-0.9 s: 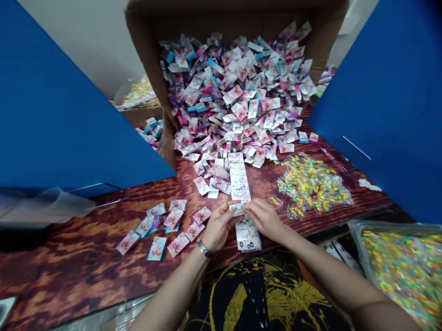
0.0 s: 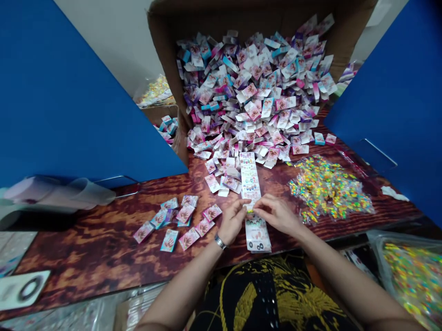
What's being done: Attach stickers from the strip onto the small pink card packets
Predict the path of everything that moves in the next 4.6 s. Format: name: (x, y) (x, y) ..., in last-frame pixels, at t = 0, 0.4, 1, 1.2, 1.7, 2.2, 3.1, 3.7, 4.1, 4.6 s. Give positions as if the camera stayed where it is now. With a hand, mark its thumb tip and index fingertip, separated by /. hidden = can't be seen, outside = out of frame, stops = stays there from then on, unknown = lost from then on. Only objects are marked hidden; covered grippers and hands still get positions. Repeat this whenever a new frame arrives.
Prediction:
printed sticker strip: (251, 207) (254, 199) (255, 189) (254, 186) (254, 192) (253, 194) hidden hidden hidden hidden
small bag of colorful beads: (250, 212) (253, 204) (255, 192) (251, 189) (250, 196) (251, 199) hidden hidden hidden hidden
small pink card packet: hidden hidden (236, 182) (238, 191) (243, 195) (244, 198) (246, 196) (253, 196) (254, 196) (248, 200)
left hand: (250, 207)/(251, 202) (246, 196)/(243, 187) (239, 187)/(237, 169) (241, 199)/(240, 178) (243, 203)/(247, 185) (245, 208)/(248, 190) (245, 206)/(249, 194) (250, 210)/(252, 197) (248, 210)/(251, 195) (246, 209)/(249, 195)
right hand: (257, 209)/(256, 211) (255, 204)/(255, 199) (259, 193)/(260, 188) (254, 189)/(254, 185) (254, 195)/(253, 190) (254, 198)/(255, 195) (253, 201)/(248, 197) (253, 200)/(251, 190) (255, 201)/(252, 194) (254, 203)/(248, 198)

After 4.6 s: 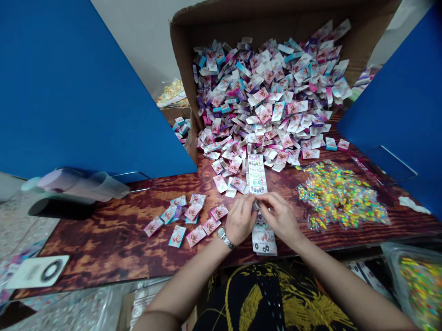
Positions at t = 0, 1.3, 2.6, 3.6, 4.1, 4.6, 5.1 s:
printed sticker strip: hidden hidden (261, 205) (259, 205) (251, 206) (249, 207) (248, 199)
small pink card packet: (257, 201) (253, 205) hidden (217, 211) stops
left hand: (254, 211)/(257, 196) (254, 212)/(254, 196) (228, 212)/(225, 198) (256, 207)/(257, 206) (248, 200)/(250, 198) (255, 208)/(253, 205) (254, 201)/(251, 197)
right hand: (263, 204)/(256, 199) (260, 203)/(254, 201) (260, 199)/(256, 191) (267, 193)/(262, 190) (262, 218)/(252, 214) (294, 193)/(286, 187) (285, 190)/(281, 184)

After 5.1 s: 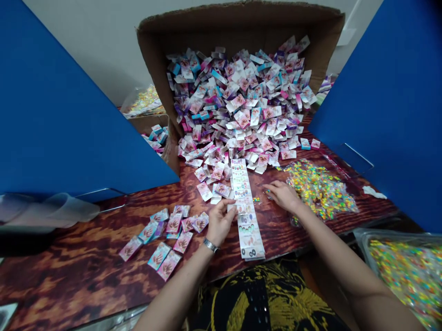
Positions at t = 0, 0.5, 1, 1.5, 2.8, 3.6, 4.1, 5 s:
printed sticker strip: (232, 207) (235, 200) (239, 202) (238, 203) (239, 195) (242, 200) hidden hidden
small bag of colorful beads: (269, 195) (269, 193) (259, 191) (240, 208) (237, 197) (240, 204) hidden hidden
small pink card packet: hidden hidden hidden hidden (225, 199) (230, 201) (233, 203) (239, 201)
left hand: (238, 208)/(235, 204) (238, 201)/(237, 196) (240, 202)/(239, 198) (238, 206)/(239, 203) (224, 206)/(226, 192) (231, 209)/(236, 195) (234, 211)/(237, 200) (239, 212)/(241, 200)
right hand: (268, 192)/(265, 187) (270, 191)/(271, 189) (261, 195)/(261, 194) (244, 207)/(241, 203) (240, 194)/(242, 195) (241, 202)/(241, 201) (241, 205)/(236, 205) (244, 205)/(241, 203)

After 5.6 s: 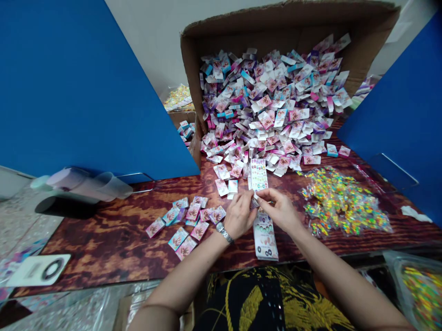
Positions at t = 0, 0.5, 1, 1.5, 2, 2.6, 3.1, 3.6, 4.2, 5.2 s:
printed sticker strip: hidden hidden hidden (262, 207) (261, 206) (254, 203) (261, 206) (253, 206) (249, 205) (261, 201)
small bag of colorful beads: hidden hidden (273, 201) (273, 201) (273, 201) (273, 201) (273, 201) (273, 201) (274, 201) (258, 204)
small pink card packet: (255, 200) (255, 199) (253, 204) (221, 212) (222, 217) stops
left hand: (254, 209)/(256, 192) (254, 207)/(255, 188) (251, 210)/(254, 192) (226, 211)/(224, 199) (278, 241)/(278, 239) (254, 206)/(262, 210) (261, 212)/(265, 213) (253, 207)/(255, 206) (253, 205)/(253, 208) (218, 189)/(228, 187)
right hand: (259, 200)/(256, 196) (262, 203)/(255, 193) (257, 211)/(254, 193) (260, 207)/(255, 193) (260, 203)/(256, 189) (263, 222)/(253, 218) (271, 195)/(265, 191) (261, 218)/(254, 212) (277, 200)/(276, 201) (262, 204)/(260, 200)

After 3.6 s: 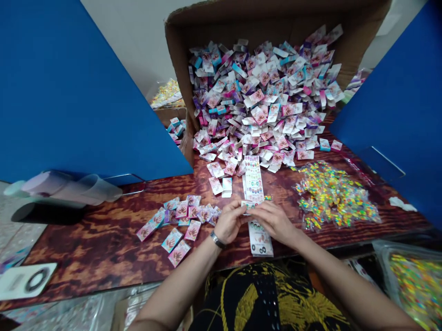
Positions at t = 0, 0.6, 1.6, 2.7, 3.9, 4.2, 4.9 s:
printed sticker strip: (247, 205) (243, 203) (255, 199) (250, 200) hidden hidden hidden
small bag of colorful beads: (267, 198) (268, 198) (252, 203) (248, 203) hidden hidden hidden
small pink card packet: (215, 186) (215, 186) (212, 183) (238, 204) (247, 200) (249, 200) (252, 201)
left hand: (247, 206)/(249, 205) (247, 204)/(247, 206) (212, 189)/(222, 186) (238, 189)/(242, 196) (244, 210)/(247, 198) (244, 214)/(251, 201) (248, 214)/(252, 202)
right hand: (255, 216)/(248, 211) (271, 197)/(271, 198) (256, 202)/(254, 198) (249, 204)/(249, 198) (253, 204)/(245, 199) (254, 204)/(247, 196) (254, 205)/(252, 194)

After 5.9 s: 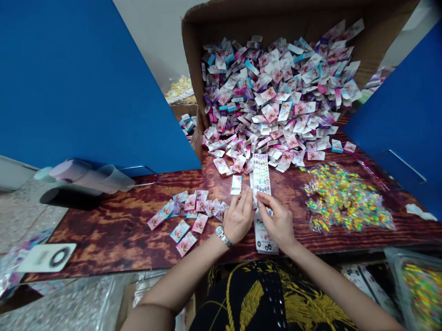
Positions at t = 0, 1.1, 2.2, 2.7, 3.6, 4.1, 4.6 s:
printed sticker strip: hidden (263, 203) (253, 205) (259, 205) (256, 200) (265, 197) (259, 190)
small bag of colorful beads: hidden hidden hidden hidden (255, 204) (262, 200) (255, 193)
small pink card packet: (255, 199) (225, 206) (223, 211) (223, 211) (223, 211) (223, 211) hidden
small pink card packet: (236, 185) (236, 185) (236, 185) (236, 185) (236, 185) (239, 181) (245, 192)
left hand: (251, 208)/(253, 190) (231, 208)/(227, 194) (257, 207)/(256, 201) (261, 208)/(261, 202) (255, 201)/(256, 197) (242, 191)/(252, 184) (242, 200)/(246, 186)
right hand: (262, 206)/(257, 195) (263, 203)/(261, 183) (264, 211)/(256, 204) (266, 205)/(265, 197) (261, 208)/(255, 200) (266, 201)/(265, 199) (259, 194)/(257, 192)

